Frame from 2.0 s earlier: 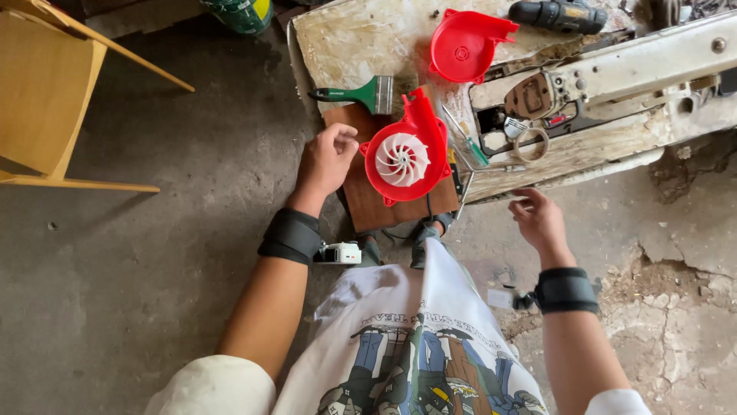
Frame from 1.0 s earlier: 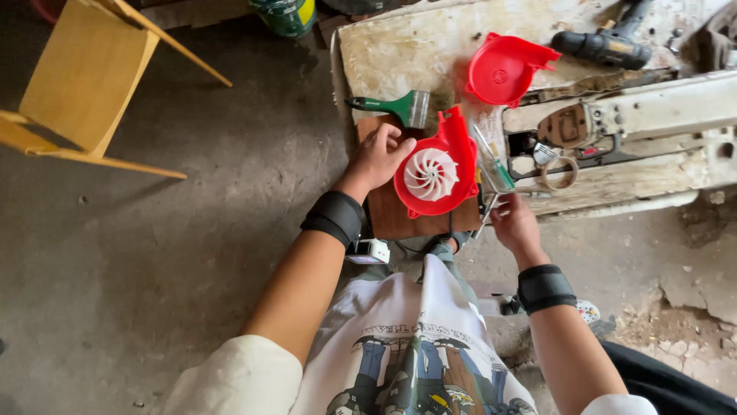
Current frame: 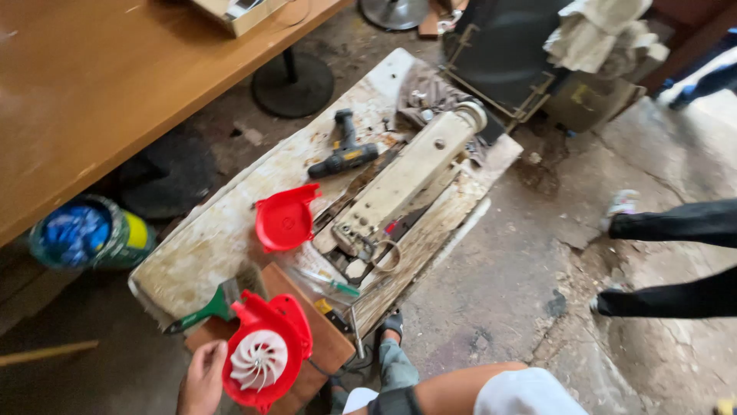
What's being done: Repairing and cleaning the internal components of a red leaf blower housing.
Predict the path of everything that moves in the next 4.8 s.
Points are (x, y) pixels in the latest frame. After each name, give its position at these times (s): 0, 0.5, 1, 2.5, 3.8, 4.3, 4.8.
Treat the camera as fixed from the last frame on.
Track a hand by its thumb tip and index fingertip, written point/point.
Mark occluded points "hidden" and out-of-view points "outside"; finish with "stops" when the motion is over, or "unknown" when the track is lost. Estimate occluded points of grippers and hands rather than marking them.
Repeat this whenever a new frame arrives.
Y-shaped metal socket wrench: (352, 307) (352, 307) (352, 307) (378, 284) (399, 285) (343, 315) (265, 348)
left hand: (224, 347)/(226, 344) (228, 319)/(231, 318) unknown

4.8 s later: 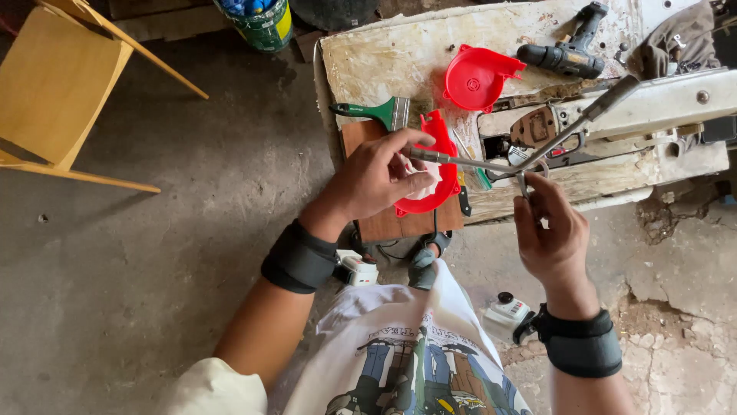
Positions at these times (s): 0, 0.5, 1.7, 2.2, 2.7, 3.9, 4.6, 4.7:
Y-shaped metal socket wrench: (515, 171) (493, 170) (453, 175) (459, 163) (469, 164) (481, 149) (468, 165) (468, 163)
left hand: (434, 177)/(432, 149) (416, 152)/(418, 144) (422, 189)/(428, 156) (421, 187)/(428, 158) (421, 183)/(432, 161) (421, 181)/(432, 159) (420, 173)/(432, 160) (420, 172)/(433, 160)
right hand: (520, 197)/(529, 177) (480, 173)/(475, 158) (447, 179)/(448, 174) (448, 166)/(460, 165) (464, 174)/(457, 167) (469, 154)/(483, 153) (456, 169)/(466, 166) (456, 169)/(464, 165)

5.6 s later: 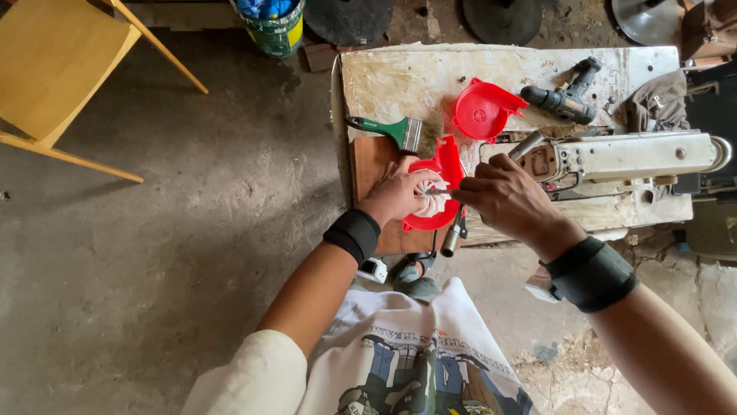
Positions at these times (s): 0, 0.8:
right hand: (475, 203)/(455, 197) (463, 191)/(469, 188)

